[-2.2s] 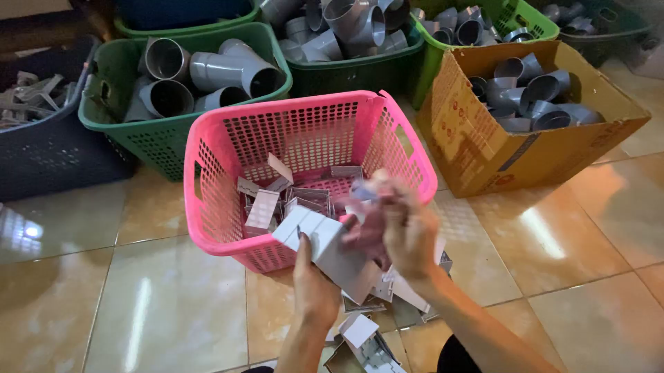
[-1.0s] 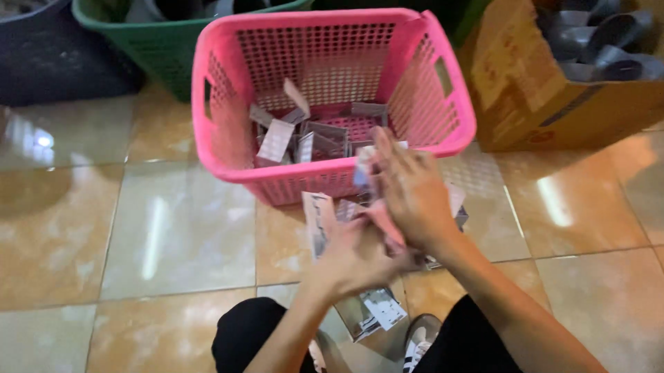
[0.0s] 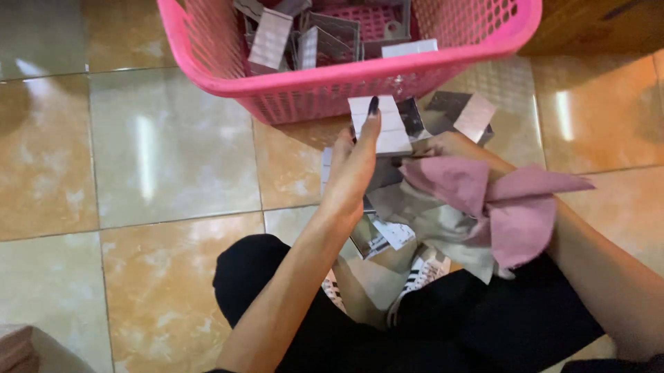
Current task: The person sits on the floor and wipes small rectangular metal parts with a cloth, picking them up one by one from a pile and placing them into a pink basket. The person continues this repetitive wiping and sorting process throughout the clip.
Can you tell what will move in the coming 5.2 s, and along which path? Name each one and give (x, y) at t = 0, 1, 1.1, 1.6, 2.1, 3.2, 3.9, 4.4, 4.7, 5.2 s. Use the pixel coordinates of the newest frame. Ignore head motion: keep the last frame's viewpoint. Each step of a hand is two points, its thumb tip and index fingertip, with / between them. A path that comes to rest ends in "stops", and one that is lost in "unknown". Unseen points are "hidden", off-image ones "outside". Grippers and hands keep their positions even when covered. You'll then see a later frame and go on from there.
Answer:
pink and lilac cloth rag: (482, 212) (416, 83) (383, 63) (319, 87) (292, 38) (513, 130) (374, 124) (377, 104) (405, 72) (406, 51)
grey U-shaped bracket: (380, 133) (357, 150) (357, 150) (357, 150) (357, 150) hidden hidden hidden hidden hidden
grey U-shaped bracket: (316, 48) (316, 48) (316, 48) (299, 17) outside (405, 127) (334, 61) (348, 46) (368, 39) (365, 85)
left hand: (372, 121)/(371, 127) (249, 78)/(261, 71) (252, 76)/(264, 70) (257, 85)/(270, 80) (265, 86)/(278, 69) (376, 104)/(422, 81) (305, 98)/(345, 71) (311, 100)/(355, 76) (364, 100)/(384, 51) (303, 102)/(353, 56)
right hand: (414, 177)/(413, 184) (410, 13)/outside (362, 11)/outside (295, 63)/(307, 27) (289, 7)/outside (611, 11)/outside (383, 172)/(381, 94) (399, 143)/(402, 78) (396, 106)/(431, 86) (403, 105)/(431, 95)

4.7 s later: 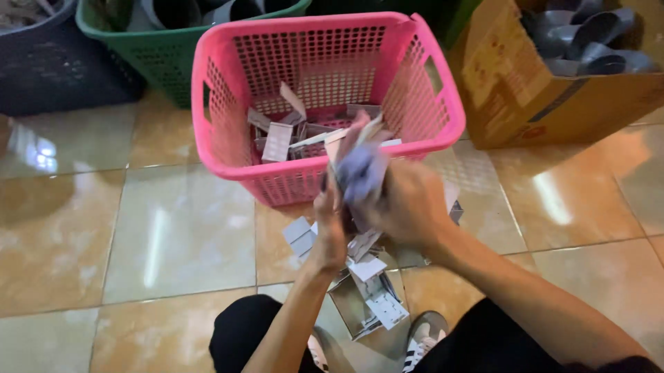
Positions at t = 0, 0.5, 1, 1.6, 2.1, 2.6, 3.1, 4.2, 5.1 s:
pink and lilac cloth rag: (359, 168) (361, 155) (354, 188) (344, 213) (350, 176) (347, 208) (370, 199) (337, 202) (344, 240)
grey U-shaped bracket: (330, 150) (334, 177) (316, 166) (315, 169) (332, 207) (326, 224) (316, 192) (338, 137) (363, 144)
left hand: (331, 187)/(347, 155) (290, 191)/(328, 158) (299, 167)/(318, 156) (282, 170)/(337, 160) (263, 166)/(328, 160) (285, 165)/(336, 169) (274, 169)/(296, 163) (337, 195)/(339, 174) (312, 182)/(345, 175)
right hand: (356, 191)/(378, 176) (365, 189)/(383, 182) (357, 196)/(360, 153) (362, 215)/(356, 201) (368, 201)/(378, 199) (376, 230)/(370, 204) (396, 211)/(382, 199) (352, 232)/(348, 219) (359, 228)/(347, 202)

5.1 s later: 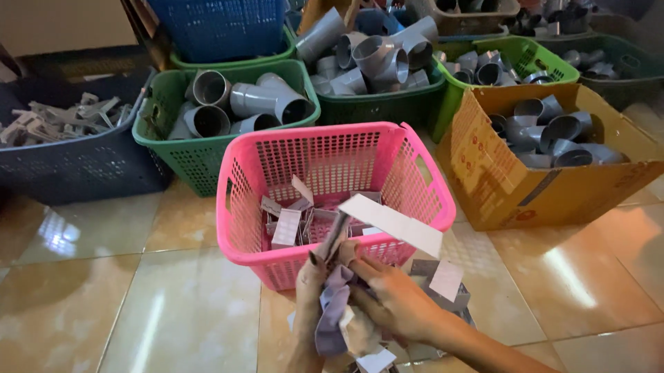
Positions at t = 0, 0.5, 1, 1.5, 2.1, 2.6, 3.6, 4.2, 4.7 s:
pink and lilac cloth rag: (342, 311) (354, 316) (406, 251) (411, 228) (389, 298) (381, 264) hidden (427, 283) (415, 306)
grey U-shaped bracket: (358, 220) (369, 231) (323, 240) (373, 277) (384, 309) (345, 227) (359, 250) (364, 270) (367, 306)
left hand: (313, 254)/(343, 247) (323, 264)/(342, 258) (292, 245)/(312, 229) (366, 272)/(363, 262) (391, 315)/(350, 240) (360, 264)/(347, 232) (382, 281)/(333, 252) (351, 272)/(341, 257) (374, 276)/(358, 288)
right hand: (356, 299)/(345, 273) (369, 299)/(345, 280) (421, 224)/(400, 227) (417, 233)/(407, 227) (372, 264)/(363, 276) (387, 244)/(379, 265) (370, 277)/(373, 264) (433, 209)/(400, 235) (390, 271)/(395, 294)

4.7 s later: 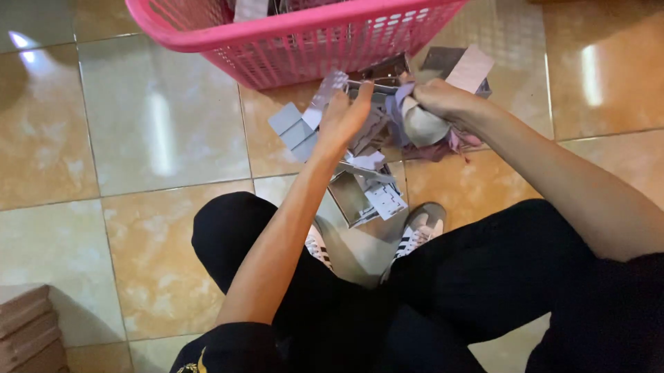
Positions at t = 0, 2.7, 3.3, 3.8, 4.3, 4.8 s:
pink and lilac cloth rag: (423, 124) outside (326, 46) (280, 66) outside outside
grey U-shaped bracket: (363, 124) hidden hidden hidden (341, 171) (341, 171)
grey U-shaped bracket: (251, 9) outside outside outside (357, 84) (371, 96)
left hand: (375, 86)/(354, 102) outside (340, 2)/outside (316, 55)/(338, 33) (297, 42)/(333, 64) (313, 56)/(347, 63)
right hand: (399, 80)/(400, 109) outside (374, 33)/(384, 6) (323, 74)/(305, 56) outside outside

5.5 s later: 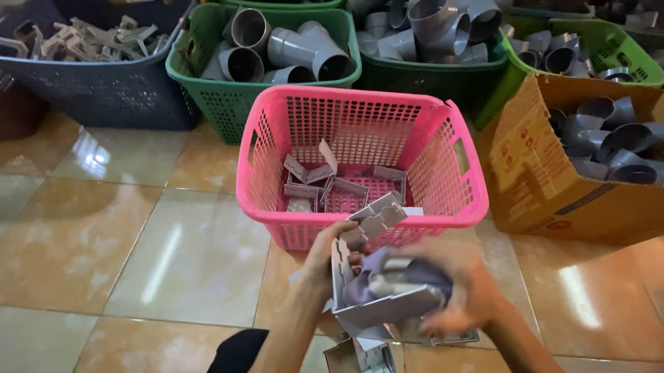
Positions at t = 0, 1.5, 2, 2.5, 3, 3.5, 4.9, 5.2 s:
pink and lilac cloth rag: (396, 278) (410, 231) (375, 210) (386, 232) (460, 205) (440, 220) (349, 225) (371, 233)
grey U-shaped bracket: (358, 271) (348, 200) (385, 228) (380, 214) (394, 214) (389, 212) (307, 225) (347, 219)
left hand: (348, 223)/(362, 238) (312, 215)/(355, 218) (347, 236)/(387, 248) (341, 235)/(384, 248) (347, 220)/(382, 239) (354, 216)/(353, 202) (350, 252)/(378, 246) (370, 288)/(396, 285)
right hand: (414, 336)/(393, 255) (409, 243)/(411, 213) (375, 228)/(376, 208) (388, 242)/(387, 230) (472, 197)/(457, 188) (435, 205)/(435, 217) (370, 246)/(363, 240) (372, 260)/(368, 226)

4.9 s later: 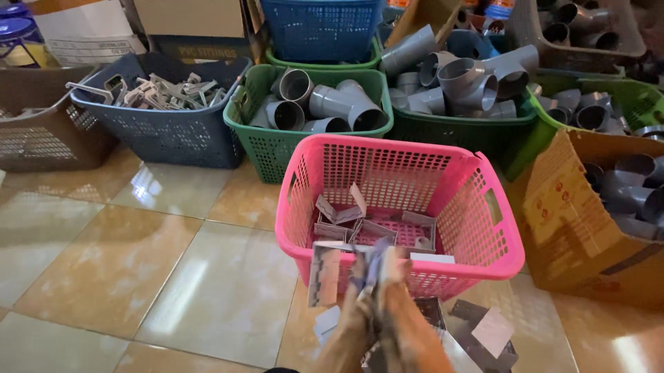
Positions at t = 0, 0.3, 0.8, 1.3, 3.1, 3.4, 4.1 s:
pink and lilac cloth rag: (376, 271) (398, 282) (461, 264) (394, 259) (508, 267) (416, 279) (433, 359)
grey U-shaped bracket: (332, 267) (372, 265) (407, 281) (424, 277) (380, 284) (418, 314) (413, 289)
left hand: (374, 299)/(403, 297) (393, 341)/(421, 342) (392, 277)/(416, 277) (404, 280)/(396, 273) (353, 256)/(376, 265) (409, 297)/(414, 297) (363, 257)/(385, 295)
right hand: (397, 295)/(389, 288) (399, 310)/(396, 275) (482, 257)/(478, 246) (430, 285)/(424, 273) (508, 275)/(506, 265) (438, 292)/(432, 261) (422, 317)/(409, 305)

